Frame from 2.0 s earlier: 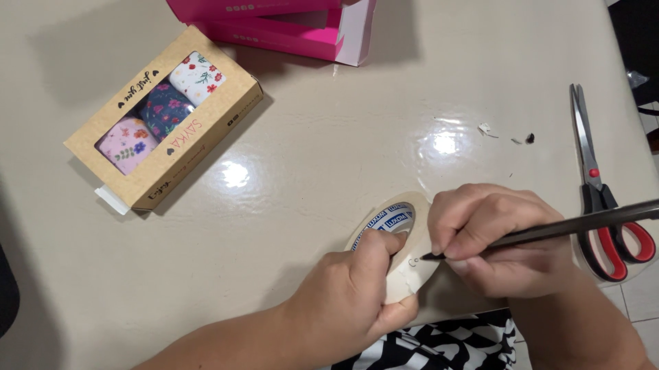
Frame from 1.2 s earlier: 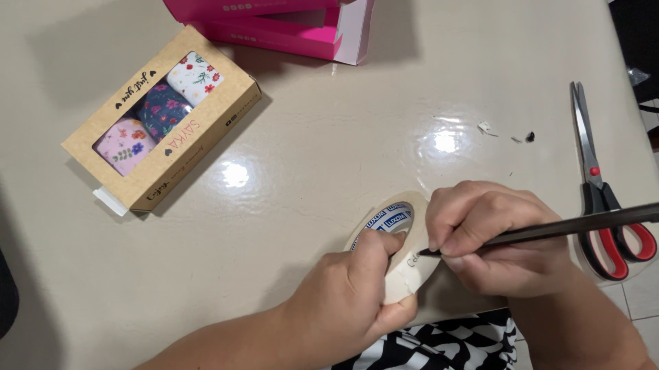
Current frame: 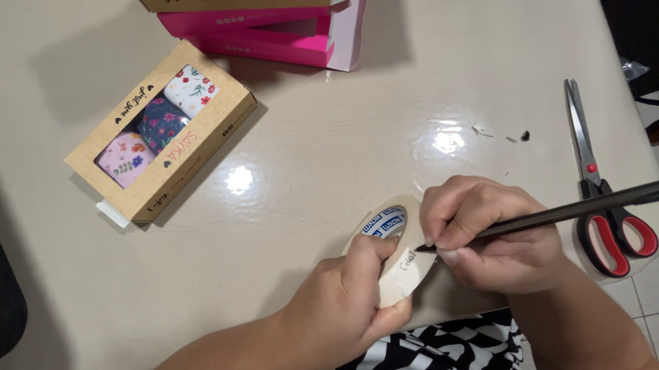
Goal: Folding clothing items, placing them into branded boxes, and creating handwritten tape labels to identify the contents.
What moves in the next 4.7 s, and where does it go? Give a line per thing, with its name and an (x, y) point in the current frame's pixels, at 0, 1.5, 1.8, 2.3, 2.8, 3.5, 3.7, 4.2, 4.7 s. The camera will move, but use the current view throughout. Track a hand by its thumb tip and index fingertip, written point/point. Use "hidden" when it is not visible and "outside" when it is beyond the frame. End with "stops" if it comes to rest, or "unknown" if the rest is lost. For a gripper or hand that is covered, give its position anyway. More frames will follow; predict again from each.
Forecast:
black pen: (551, 216) (567, 178) (567, 176) (566, 171) (572, 154) (570, 159) (570, 156) (577, 150) (563, 170)
left hand: (402, 300)/(388, 250) (402, 298)/(384, 249) (400, 301)/(382, 251) (399, 303)/(381, 251) (396, 300)/(380, 252) (395, 301)/(381, 254) (393, 302)/(380, 255) (389, 301)/(381, 260) (393, 305)/(390, 270)
right hand: (443, 254)/(447, 248) (457, 238)/(457, 233) (452, 240)/(452, 234) (450, 235)/(453, 232) (456, 227)/(460, 223) (448, 231)/(453, 225) (449, 226)/(454, 223) (454, 225)/(458, 222) (448, 244)/(449, 238)

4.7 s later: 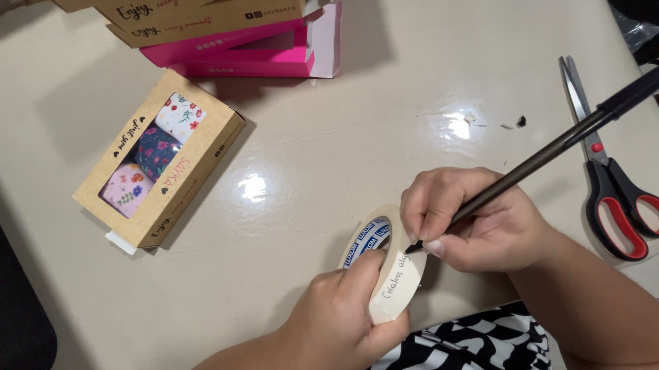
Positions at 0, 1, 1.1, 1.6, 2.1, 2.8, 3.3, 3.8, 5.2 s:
roll of masking tape: (383, 263) (383, 259) (384, 260) (382, 258) (383, 258) (363, 244) (332, 232) (345, 249) (340, 254)
black pen: (537, 160) (524, 147) (525, 145) (522, 139) (531, 134) (539, 118) (527, 119) (567, 180) (500, 194)
left hand: (392, 307)/(386, 271) (391, 304)/(386, 261) (392, 304)/(388, 255) (390, 305)/(387, 256) (392, 303)/(385, 266) (400, 300)/(368, 245) (368, 277)/(358, 249) (371, 286)/(366, 259) (367, 281)/(347, 275)
right hand: (431, 245)/(430, 239) (425, 236)/(428, 231) (428, 237)/(431, 233) (428, 228)/(431, 226) (428, 226)/(431, 225) (446, 164)/(456, 155) (442, 158)/(456, 121) (437, 203)/(427, 199) (431, 221)/(428, 214)

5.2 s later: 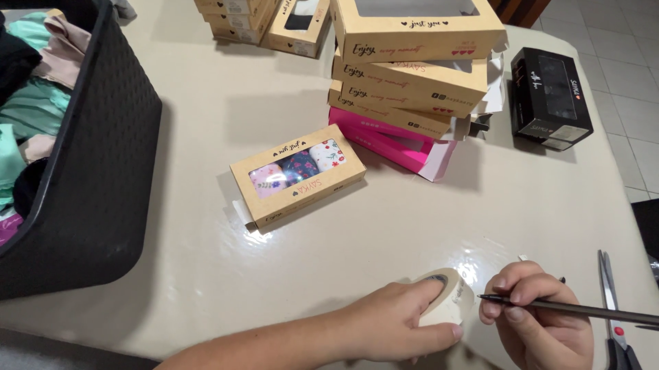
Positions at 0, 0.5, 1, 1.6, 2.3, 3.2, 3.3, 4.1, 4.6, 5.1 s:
roll of masking tape: (437, 302) (442, 312) (444, 309) (440, 313) (437, 316) (439, 317) (439, 318) (440, 317) (451, 316) (447, 317)
black pen: (577, 310) (611, 281) (619, 319) (596, 339) (590, 338) (596, 321) (595, 321) (599, 317) (607, 324) (595, 340)
left hand: (459, 329)/(430, 323) (455, 338)/(443, 328) (456, 340)/(445, 326) (460, 349)/(437, 328) (459, 353)/(437, 329) (459, 356)/(439, 332) (458, 355)/(436, 333) (457, 354)/(443, 332) (462, 360)/(454, 333) (456, 363)/(441, 337)
right hand: (511, 312)/(514, 304) (526, 304)/(526, 275) (514, 315)/(515, 309) (494, 333)/(499, 332) (493, 336)/(491, 333) (498, 334)/(501, 330) (495, 330)/(500, 328) (497, 329)/(500, 325) (514, 335)/(517, 331) (505, 340)/(503, 340)

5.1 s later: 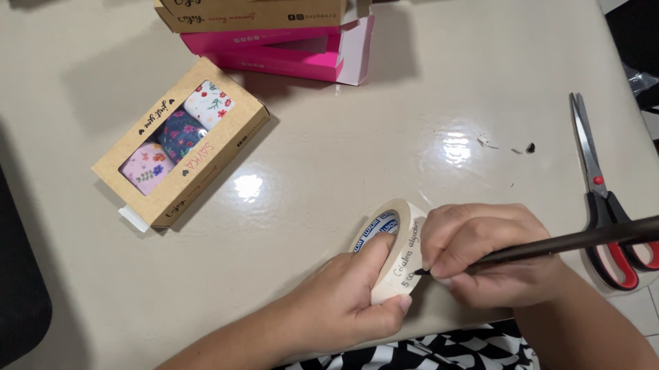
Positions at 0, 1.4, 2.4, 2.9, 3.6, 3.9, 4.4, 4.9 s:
black pen: (546, 247) (554, 228) (557, 223) (555, 248) (545, 246) (548, 240) (552, 221) (554, 214)
left hand: (405, 303)/(390, 274) (403, 300)/(394, 269) (402, 302)/(393, 269) (412, 310)/(399, 263) (407, 306)/(380, 276) stops
right hand: (440, 278)/(439, 276) (443, 268)/(444, 264) (443, 268)/(444, 264) (448, 275)/(449, 271) (442, 281)/(438, 277) (442, 276)/(440, 271) (444, 268)/(442, 262) (443, 266)/(443, 260)

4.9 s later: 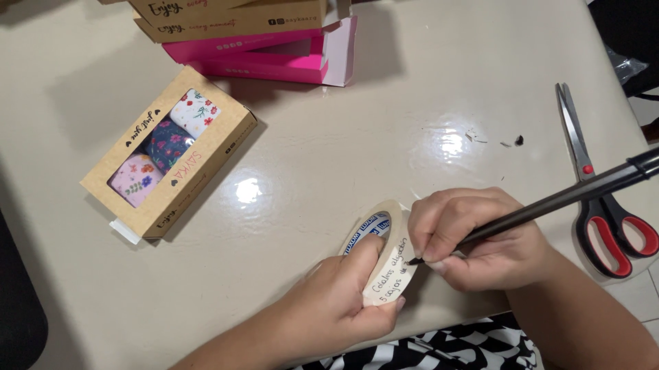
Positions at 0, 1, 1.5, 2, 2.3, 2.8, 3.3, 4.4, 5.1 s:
black pen: (537, 209) (554, 181) (556, 181) (560, 168) (556, 168) (555, 163) (560, 156) (553, 149) (556, 143)
left hand: (398, 305)/(376, 275) (397, 305)/(384, 271) (399, 304)/(386, 269) (397, 305)/(387, 266) (395, 304)/(383, 271) (395, 306)/(383, 272) (395, 306)/(384, 269) stops
right hand: (430, 266)/(431, 259) (432, 249)/(436, 247) (432, 246)/(439, 243) (437, 240)/(441, 235) (429, 236)/(436, 233) (432, 238)/(437, 235) (435, 234)/(438, 233) (430, 226)/(438, 222) (436, 225)/(442, 222)

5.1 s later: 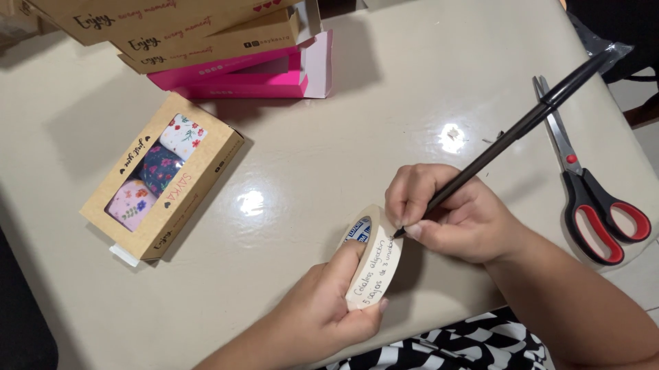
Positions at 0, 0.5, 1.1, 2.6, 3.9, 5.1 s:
roll of masking tape: (369, 258) (342, 249) (322, 235) (314, 217) (319, 222) (315, 213)
black pen: (505, 143) (434, 119) (439, 111) (418, 142) stops
left hand: (383, 307)/(374, 270) (362, 314)/(375, 234) (347, 286)/(354, 224) (363, 254)/(345, 214) (365, 259)/(348, 209) (360, 257)/(344, 212)
right hand: (409, 228)/(414, 224) (463, 163)/(448, 141) (482, 135)/(485, 115) (364, 236)/(358, 221) (368, 227)/(357, 221) (392, 219)/(383, 219)

